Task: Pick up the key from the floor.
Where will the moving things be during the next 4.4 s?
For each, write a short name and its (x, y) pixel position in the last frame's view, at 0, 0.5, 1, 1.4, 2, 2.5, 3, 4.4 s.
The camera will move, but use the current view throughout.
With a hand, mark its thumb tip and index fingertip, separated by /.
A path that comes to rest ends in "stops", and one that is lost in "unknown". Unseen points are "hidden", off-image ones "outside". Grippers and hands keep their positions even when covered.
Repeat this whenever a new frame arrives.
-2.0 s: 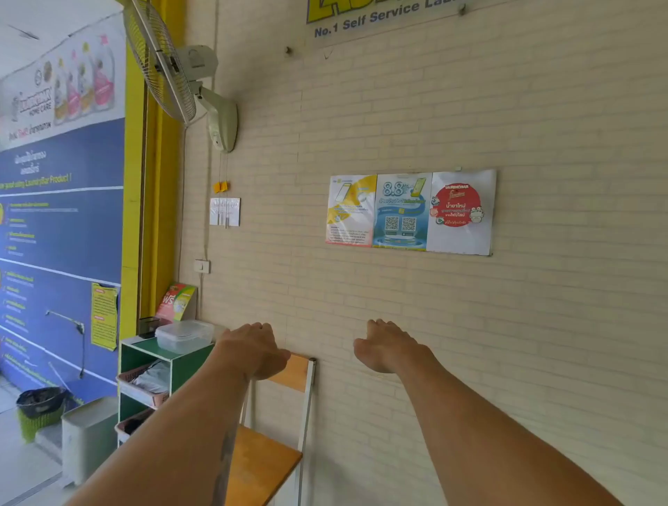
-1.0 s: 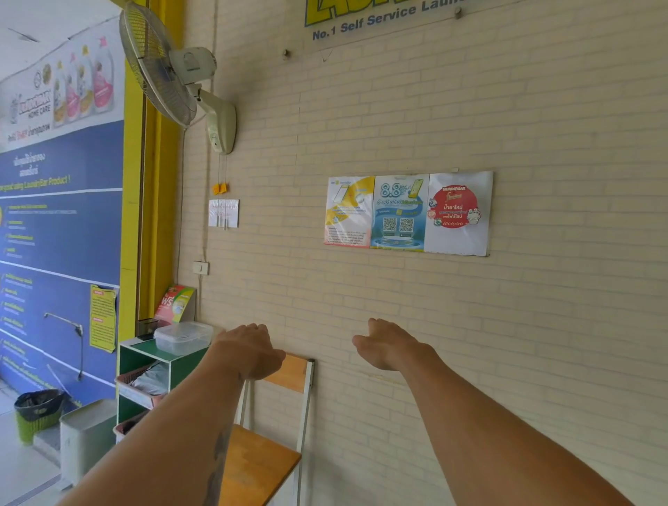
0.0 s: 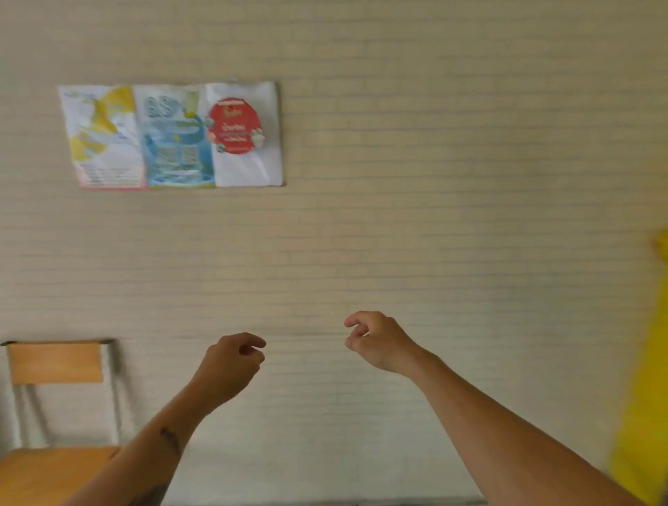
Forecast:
bunch of metal keys: hidden hidden (603, 502) (603, 502) (603, 502) (603, 502) outside (578, 345)
left hand: (258, 356)/(267, 349) (446, 369)/(452, 365) (533, 360)/(540, 360) (590, 382)/(599, 385) (603, 457)/(610, 463) outside/(615, 501) outside (581, 346)/(583, 347)
right hand: (350, 339)/(345, 325) (533, 387)/(525, 377) (605, 390)/(596, 386) (655, 416)/(644, 411) (635, 490)/(640, 486) outside outside (606, 362)/(597, 360)

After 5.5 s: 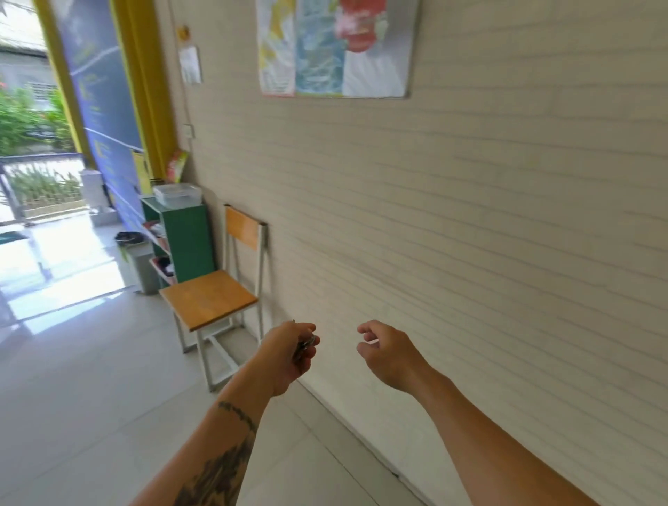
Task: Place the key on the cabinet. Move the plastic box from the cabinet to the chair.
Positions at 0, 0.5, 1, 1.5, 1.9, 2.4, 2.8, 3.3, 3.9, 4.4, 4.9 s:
bunch of metal keys: (304, 345) (183, 271) (117, 223) (67, 200) (72, 181) (81, 170) (110, 167) (142, 178) (153, 192) hidden hidden
left hand: (304, 338)/(311, 332) (189, 273)/(196, 268) (121, 221)/(126, 219) (73, 203)/(80, 200) (68, 187)/(79, 184) (81, 174)/(86, 172) (114, 177)/(118, 174) (145, 188)/(147, 186) (154, 196)/(160, 197) (156, 193)/(162, 192) (158, 192)/(167, 189)
right hand: (356, 341)/(353, 327) (234, 259)/(234, 253) (163, 217)/(161, 212) (111, 198)/(114, 195) (110, 179)/(111, 178) (111, 174)/(116, 172) (139, 175)/(145, 174) (154, 188)/(164, 184) (155, 189)/(163, 185) (155, 191)/(167, 184) (156, 193)/(171, 186)

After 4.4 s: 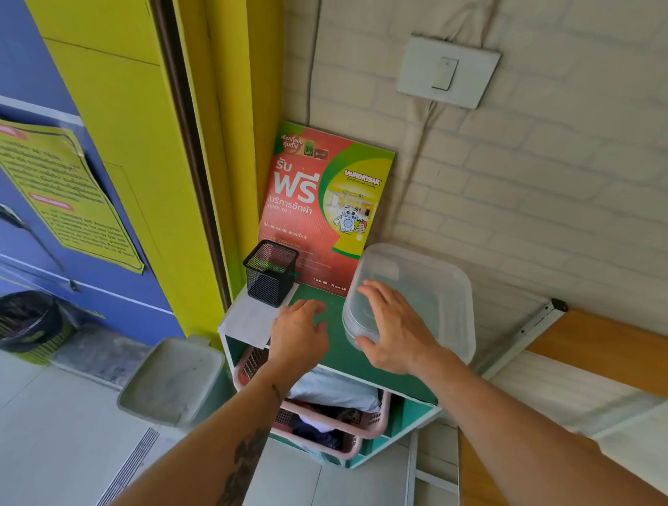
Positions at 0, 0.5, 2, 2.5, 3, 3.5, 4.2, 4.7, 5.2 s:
clear plastic box lid: (412, 303) (412, 303) (412, 303) (410, 302) (410, 300) (423, 289) (586, 393) (608, 470) (525, 474)
left hand: (322, 323)/(326, 308) (339, 321)/(351, 297) (337, 314)/(348, 294) (367, 292)/(364, 266) (371, 296)/(360, 266) (387, 295)/(376, 261) (577, 397)/(560, 348) (603, 467)/(583, 428) (514, 472)/(505, 442)
right hand: (357, 336)/(361, 289) (361, 341)/(372, 287) (368, 335)/(376, 303) (448, 309)/(467, 296) (443, 308)/(466, 291) (460, 299)/(484, 279) (646, 438)/outside (661, 505)/(664, 486) (554, 501)/(563, 485)

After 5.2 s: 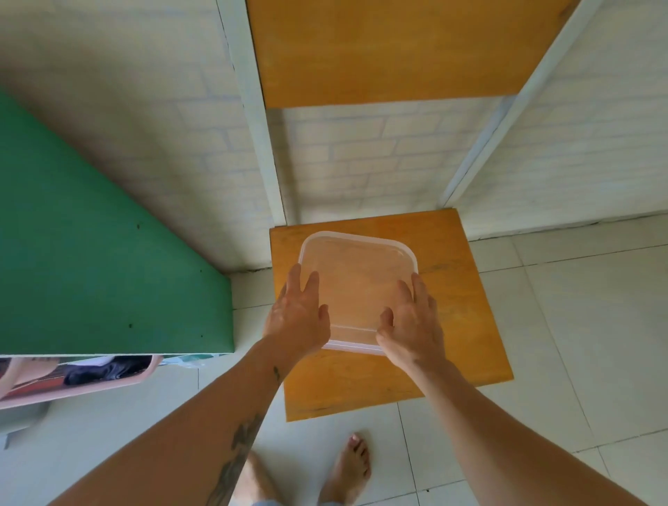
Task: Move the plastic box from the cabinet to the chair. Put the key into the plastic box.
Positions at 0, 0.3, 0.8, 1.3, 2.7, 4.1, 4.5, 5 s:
left hand: (325, 302)/(315, 268) (322, 302)/(316, 273) (290, 264)/(309, 238) unknown
right hand: (386, 308)/(400, 282) (380, 309)/(396, 281) (386, 277)/(394, 243) (200, 78)/(221, 3) outside outside outside outside

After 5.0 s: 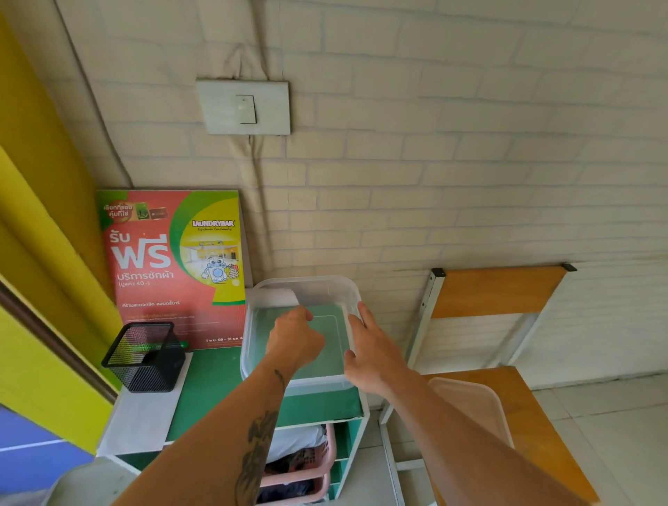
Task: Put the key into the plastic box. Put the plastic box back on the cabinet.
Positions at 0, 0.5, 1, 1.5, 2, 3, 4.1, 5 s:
bunch of metal keys: (301, 330) (317, 347) stops
clear plastic box lid: (468, 415) (468, 415) (468, 415) (468, 415) (470, 421) (490, 389) (329, 308) (309, 324)
left hand: (310, 338)/(312, 316) (299, 331)/(312, 318) (398, 353)/(411, 343) (467, 406)/(468, 397) (454, 430)/(440, 406) (472, 391)/(459, 358) (292, 327)/(278, 285) (283, 328)/(271, 296)
right hand: (348, 351)/(348, 310) (350, 338)/(355, 300) (449, 363)/(451, 330) (532, 415)/(521, 388) (501, 435)/(502, 412) (522, 399)/(521, 384) (363, 303)/(368, 284) (334, 324)/(342, 298)

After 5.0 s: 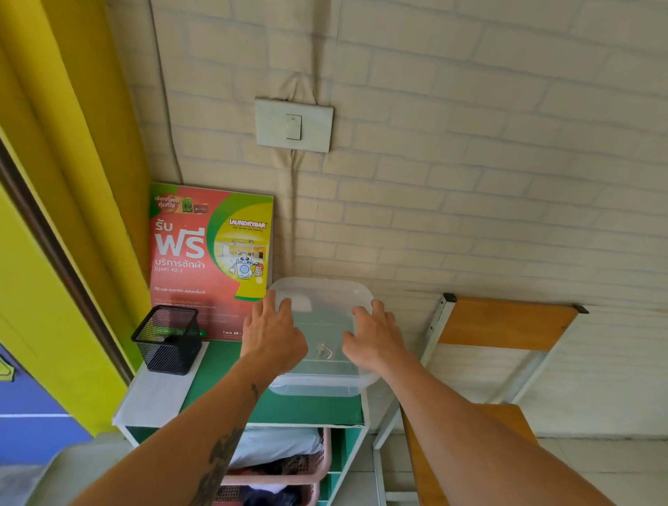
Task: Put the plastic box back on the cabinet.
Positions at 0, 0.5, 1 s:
right hand: (347, 330)/(355, 308) (336, 326)/(352, 295) (333, 324)/(351, 293)

